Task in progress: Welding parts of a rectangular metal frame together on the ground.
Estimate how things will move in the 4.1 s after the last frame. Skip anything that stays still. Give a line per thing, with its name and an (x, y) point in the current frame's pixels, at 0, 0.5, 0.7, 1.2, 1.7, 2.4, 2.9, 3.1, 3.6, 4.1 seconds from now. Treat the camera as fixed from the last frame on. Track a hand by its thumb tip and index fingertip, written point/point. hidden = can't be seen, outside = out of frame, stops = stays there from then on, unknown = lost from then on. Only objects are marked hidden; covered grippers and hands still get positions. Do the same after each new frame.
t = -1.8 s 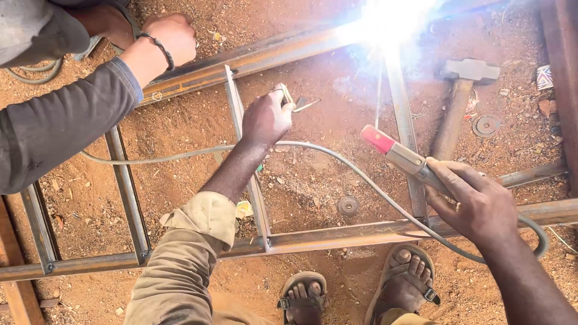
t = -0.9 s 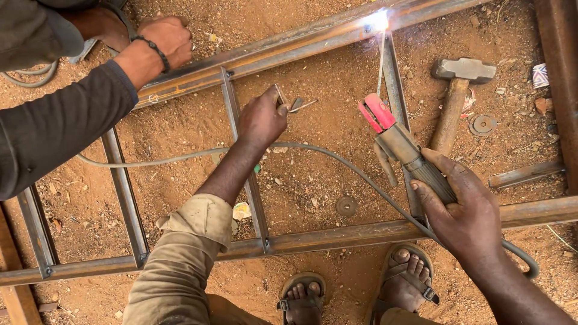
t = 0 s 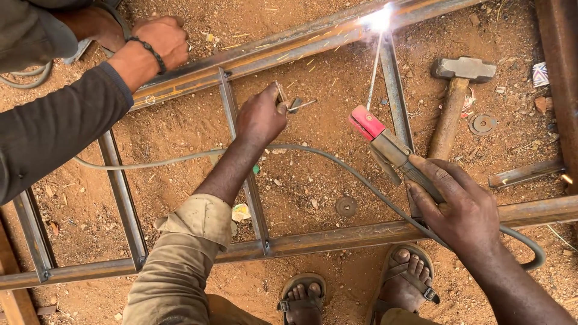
red-tipped welding electrode holder with rod and cable: (396, 152) (402, 145) (483, 150) (476, 123) (450, 117) (448, 121) (442, 127) (438, 129) (442, 131) (446, 125)
thin bent welding rod: (291, 108) (290, 107) (290, 104) (289, 103) (287, 96) (286, 95) (288, 96) (290, 97) (285, 94) (286, 95)
left hand: (283, 110)/(281, 101) (285, 106)/(279, 87) (284, 104)/(282, 95) (282, 107)/(281, 86) (282, 95)/(280, 92) (277, 93)/(277, 71) (281, 96)/(277, 77) (287, 97)/(282, 77) (280, 92)/(274, 80) (281, 93)/(274, 78)
right hand: (409, 189)/(414, 160) (414, 184)/(424, 154) (479, 189)/(499, 157) (482, 143)/(452, 143) (452, 140)/(429, 139) (452, 141)/(426, 148) (442, 142)/(420, 139) (439, 142)/(418, 140) (439, 145)/(419, 145) (444, 141)/(423, 141)

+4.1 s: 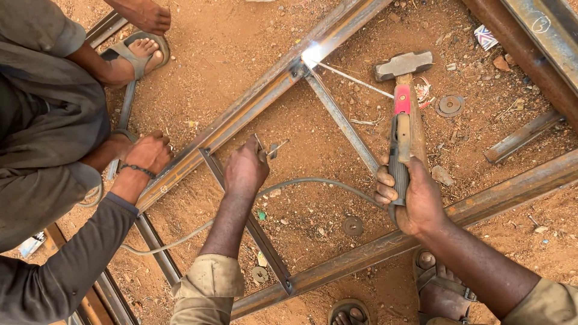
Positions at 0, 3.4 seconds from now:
red-tipped welding electrode holder with rod and cable: (402, 142) outside
thin bent welding rod: (267, 153) (339, 218)
left hand: (262, 154)/(254, 144) (317, 240)/(337, 221)
right hand: (407, 156)/(388, 162) outside

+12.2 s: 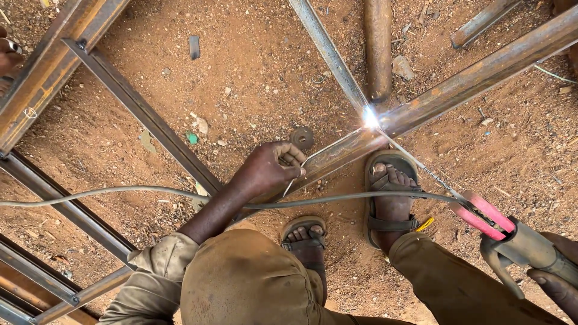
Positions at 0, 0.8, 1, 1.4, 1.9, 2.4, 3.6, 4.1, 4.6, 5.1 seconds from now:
red-tipped welding electrode holder with rod and cable: (519, 246) (520, 240) (512, 248) (517, 258) (505, 249) (533, 253) hidden hidden (485, 241) (476, 247)
thin bent welding rod: (316, 153) (315, 154) (316, 155) (316, 154) (315, 155) (308, 132) (291, 148) stops
left hand: (302, 173)/(301, 165) (300, 177)/(300, 162) (300, 182)/(301, 165) (298, 184)/(299, 173) (297, 183)/(299, 174) (274, 154)/(280, 143) (262, 166)/(268, 149) (265, 163)/(268, 148) (268, 163)/(270, 150) (271, 163)/(274, 150)
right hand: (540, 222)/(552, 210) (451, 214)/(459, 207) (421, 187)/(428, 180) (384, 172)/(390, 167) (383, 177)/(389, 171) (395, 177)/(404, 169) unknown

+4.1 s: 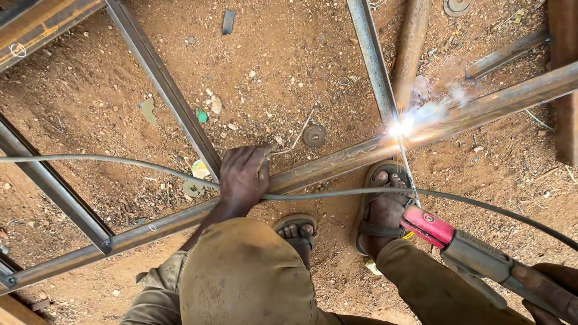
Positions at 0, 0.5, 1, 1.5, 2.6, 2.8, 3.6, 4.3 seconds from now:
red-tipped welding electrode holder with rod and cable: hidden (459, 256) (452, 261) (443, 262) outside outside (493, 132) (473, 122)
thin bent welding rod: (294, 145) (294, 146) (296, 147) (298, 148) (294, 145) (266, 140) (190, 147) (206, 191)
left hand: (262, 161)/(269, 146) (266, 161)/(272, 148) (269, 161)/(275, 148) (270, 164)/(276, 149) (269, 160)/(272, 146) (248, 154)/(249, 145) (170, 166)/(168, 159) (185, 222)/(184, 217)

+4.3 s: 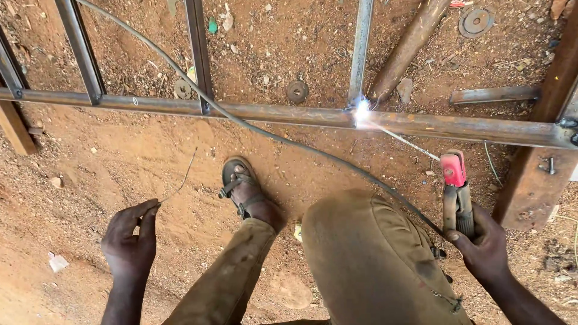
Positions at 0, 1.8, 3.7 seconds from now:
red-tipped welding electrode holder with rod and cable: (456, 199) (499, 111) (523, 63)
thin bent welding rod: (182, 183) (188, 203) (205, 212)
left hand: (153, 207)/(153, 203) (158, 232)/(158, 223) (182, 237)/(181, 230)
right hand: (448, 231)/(452, 209) (496, 177)/(500, 107) (549, 97)/(537, 56)

